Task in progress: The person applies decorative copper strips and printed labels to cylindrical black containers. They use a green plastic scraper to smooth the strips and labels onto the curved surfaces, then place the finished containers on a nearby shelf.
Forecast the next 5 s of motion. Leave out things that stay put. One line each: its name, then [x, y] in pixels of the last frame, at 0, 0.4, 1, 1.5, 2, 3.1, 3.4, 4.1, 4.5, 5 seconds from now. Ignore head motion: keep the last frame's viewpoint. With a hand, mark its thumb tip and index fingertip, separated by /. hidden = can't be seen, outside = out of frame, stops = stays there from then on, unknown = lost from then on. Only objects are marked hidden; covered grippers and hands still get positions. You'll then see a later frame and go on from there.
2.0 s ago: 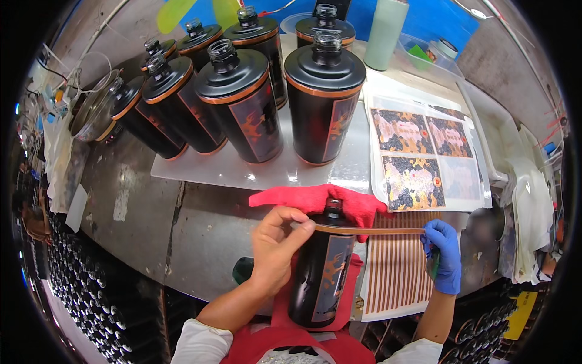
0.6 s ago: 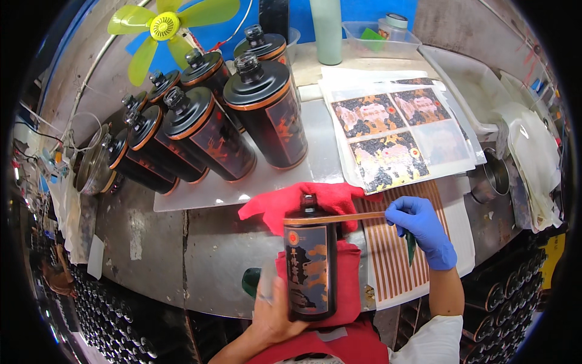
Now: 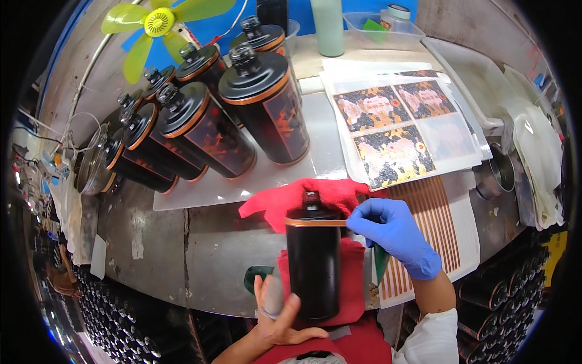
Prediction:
copper strip: [316, 223] [314, 223] [307, 224] [312, 221] [322, 221] [328, 217] [315, 218] stops
green plastic scraper: [380, 262] [379, 261] [358, 264] [393, 253] [392, 265] [404, 257] [391, 240] [365, 230] [354, 232] [348, 231]
left hand: [325, 337]/[294, 294] [323, 313]/[331, 297] [336, 314]/[335, 292] [286, 236]/[253, 200] [306, 218]/[269, 190] [315, 212]/[275, 186] [352, 270]/[274, 206] [326, 321]/[286, 264] [323, 320]/[289, 267] [320, 301]/[315, 278]
right hand: [350, 223]/[350, 224] [345, 221]/[347, 223] [330, 222]/[333, 222] [375, 213]/[375, 222] [375, 229]/[373, 237] [404, 247]/[403, 225] [392, 230]/[401, 199] [368, 219]/[374, 200] [355, 220]/[358, 202] [349, 219]/[354, 202]

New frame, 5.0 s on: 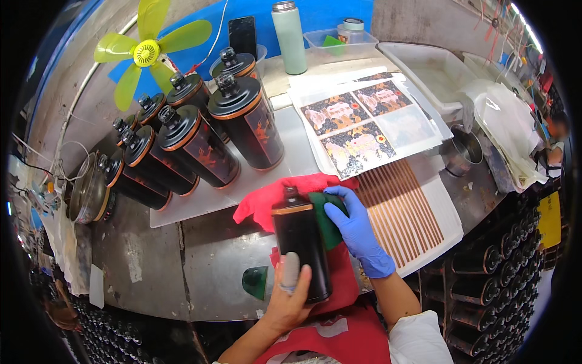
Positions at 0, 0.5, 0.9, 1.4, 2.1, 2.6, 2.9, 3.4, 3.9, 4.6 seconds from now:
copper strip: hidden hidden hidden hidden [439, 232] [369, 340] [353, 310] [350, 289] stops
green plastic scraper: [326, 218] [328, 220] [330, 220] [436, 252] [456, 286] [415, 351] [422, 311] [421, 291] [422, 286] [419, 280]
left hand: [314, 288]/[304, 263] [323, 301]/[290, 265] [291, 267]/[304, 259] [309, 299]/[273, 258] [312, 298]/[273, 259] [360, 331]/[365, 337] [305, 322]/[301, 322] [299, 303]/[294, 304] [300, 300]/[294, 301] [299, 299]/[285, 289]
right hand: [325, 207]/[328, 193] [329, 207]/[330, 194] [330, 208]/[331, 194] [441, 230]/[452, 237] [459, 260]/[450, 254] [386, 340]/[389, 331] [404, 292]/[408, 288] [407, 268]/[409, 268] [408, 261]/[409, 262] [403, 259]/[405, 259]

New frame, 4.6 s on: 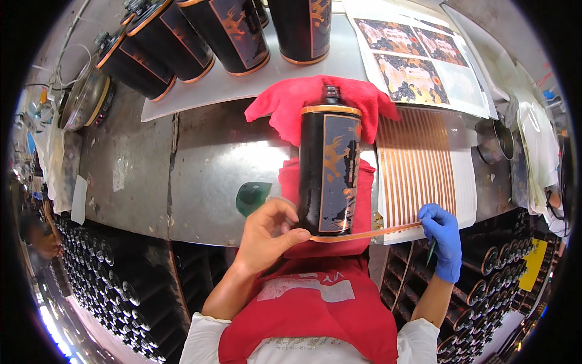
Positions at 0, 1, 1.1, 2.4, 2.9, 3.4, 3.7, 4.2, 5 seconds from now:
copper strip: [364, 235] [344, 237] [341, 237] [316, 239] [322, 236] [325, 236] [323, 237] [332, 235] [333, 237]
green plastic scraper: [431, 251] [400, 254] [399, 255] [364, 266] [390, 242] [389, 244] [394, 243] [395, 241] [384, 240]
left hand: [306, 235]/[291, 218] [331, 242]/[333, 189] [331, 241]/[329, 186] [327, 247]/[300, 176] [328, 254]/[304, 180] [338, 235]/[306, 166] [330, 233]/[299, 166] [332, 232]/[303, 162] [348, 241]/[307, 160]
right hand: [422, 222]/[424, 223] [382, 228]/[388, 225] [380, 227]/[385, 224] [340, 238]/[350, 232] [381, 201]/[376, 208] [394, 196]/[374, 214] [397, 197]/[380, 215] [398, 195]/[382, 211] [383, 232]/[393, 210]

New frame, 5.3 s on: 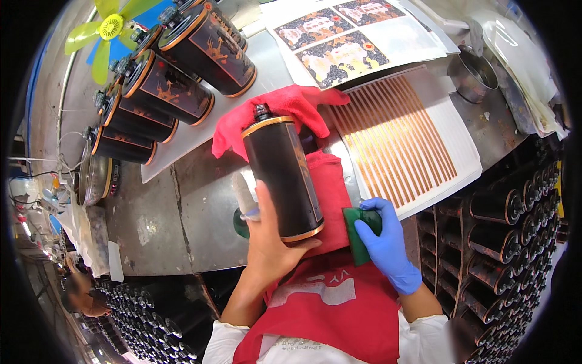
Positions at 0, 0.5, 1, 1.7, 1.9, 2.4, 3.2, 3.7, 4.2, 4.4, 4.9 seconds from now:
black bottle with label and copper bands: [282, 175] [281, 179] [283, 179] [279, 179] [279, 180] [287, 178] [315, 164] [165, 214] [146, 192] [140, 195] [140, 195]
plain black bottle: hidden hidden hidden hidden hidden hidden hidden [136, 301] [141, 293] [145, 296] [160, 289]
green plastic scraper: [360, 233] [340, 236] [341, 236] [331, 243] [330, 241] [339, 233] [316, 106] [141, 217] [134, 192] [146, 230] [400, 183]
left hand: [314, 237]/[263, 181] [284, 229]/[260, 191] [302, 229]/[258, 186] [301, 237]/[258, 196] [302, 236]/[263, 192] [300, 253]/[260, 227] [310, 232]/[291, 199] [194, 248]/[157, 240] [142, 288]/[143, 293] [146, 294]/[145, 297] [159, 285]/[154, 269]
right hand: [358, 221]/[365, 203] [338, 228]/[344, 209] [341, 227]/[347, 210] [331, 237]/[333, 218] [327, 235]/[331, 215] [338, 224]/[341, 207] [271, 101]/[282, 99] [121, 206]/[123, 194] [115, 190]/[118, 181] [127, 222]/[125, 212] [373, 138]/[375, 137]

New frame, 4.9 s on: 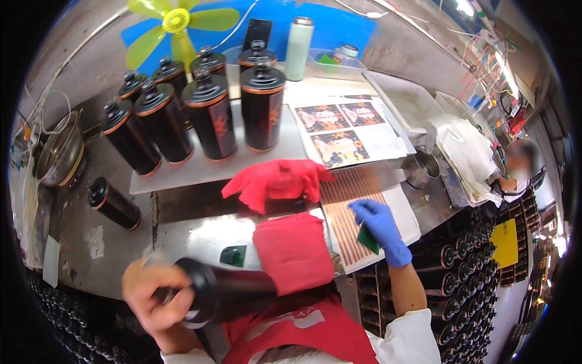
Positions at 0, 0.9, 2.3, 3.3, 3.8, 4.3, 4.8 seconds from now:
plain black bottle: [221, 293] [295, 221] [290, 224] stops
green plastic scraper: [367, 238] [376, 194] [330, 229] [336, 247] [338, 276] [340, 276] [334, 244]
printed decorative label: [339, 148] [358, 157] [299, 229] stops
left hand: [193, 296]/[180, 280] [306, 234]/[280, 202] [274, 205]/[272, 205] [274, 232]/[271, 230] [279, 265]/[276, 270] [280, 269]/[276, 275] [273, 225]/[264, 214]
right hand: [354, 207]/[352, 207] [385, 168]/[387, 165] [311, 200]/[309, 203] [314, 223]/[311, 224] [314, 256]/[317, 260] [315, 256]/[318, 259] [316, 219]/[311, 218]

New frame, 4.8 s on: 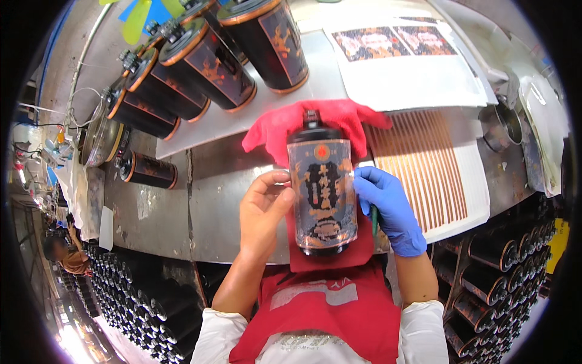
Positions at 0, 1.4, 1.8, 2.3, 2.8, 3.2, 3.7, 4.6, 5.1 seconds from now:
plain black bottle: [322, 188] [323, 186] [324, 187] [334, 186] [333, 185] [327, 183] [317, 184] stops
green plastic scraper: [374, 219] [359, 233] [358, 243] [361, 263] [363, 283] [365, 264] [372, 263] [354, 219] [378, 253]
printed decorative label: [323, 193] [323, 192] [325, 193] [335, 190] [333, 190] [327, 190] [317, 191] stops
left hand: [291, 192]/[284, 175] [284, 145]/[286, 142] [316, 181]/[282, 148] [332, 213]/[304, 161] [333, 219]/[295, 155] [317, 232]/[297, 182] [307, 223]/[295, 174] [332, 248]/[334, 225] [323, 243]/[301, 206]
right hand: [354, 184]/[350, 179] [340, 190]/[352, 148] [344, 207]/[367, 154] [342, 239]/[366, 182] [344, 251]/[369, 191] [346, 233]/[359, 180] [348, 222]/[349, 185] [346, 175]/[365, 144] [362, 212]/[369, 176]

